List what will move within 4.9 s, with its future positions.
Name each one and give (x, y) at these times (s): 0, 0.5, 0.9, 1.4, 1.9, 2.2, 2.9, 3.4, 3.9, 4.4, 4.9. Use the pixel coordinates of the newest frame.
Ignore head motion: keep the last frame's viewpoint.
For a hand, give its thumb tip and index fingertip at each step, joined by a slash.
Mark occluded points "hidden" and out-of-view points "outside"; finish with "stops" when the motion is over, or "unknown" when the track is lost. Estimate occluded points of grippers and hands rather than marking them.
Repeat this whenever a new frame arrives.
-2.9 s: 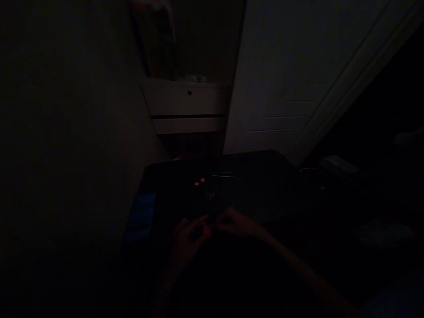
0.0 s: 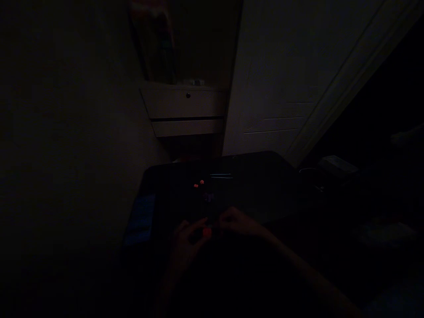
left hand: (207, 233)/(206, 219) (207, 233)/(207, 220) (207, 233)/(206, 220) (207, 234)/(208, 220) (207, 240)/(208, 230) stops

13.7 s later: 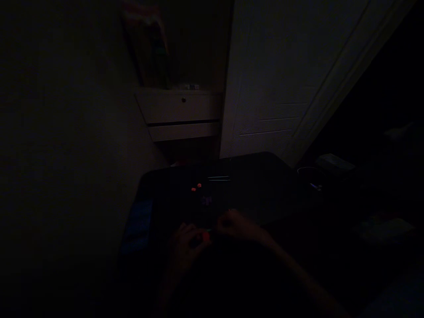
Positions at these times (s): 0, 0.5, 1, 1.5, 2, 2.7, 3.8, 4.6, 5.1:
small red-handled screwdriver: (215, 230) (221, 232) (219, 237) (218, 239) (218, 241) (218, 237) (215, 230) stops
right hand: (217, 231)/(217, 235) (222, 234)/(214, 230) (216, 237)/(208, 235) (215, 242)/(207, 239) (217, 251)/(206, 241) (215, 237)/(208, 236) (210, 233)/(212, 235) stops

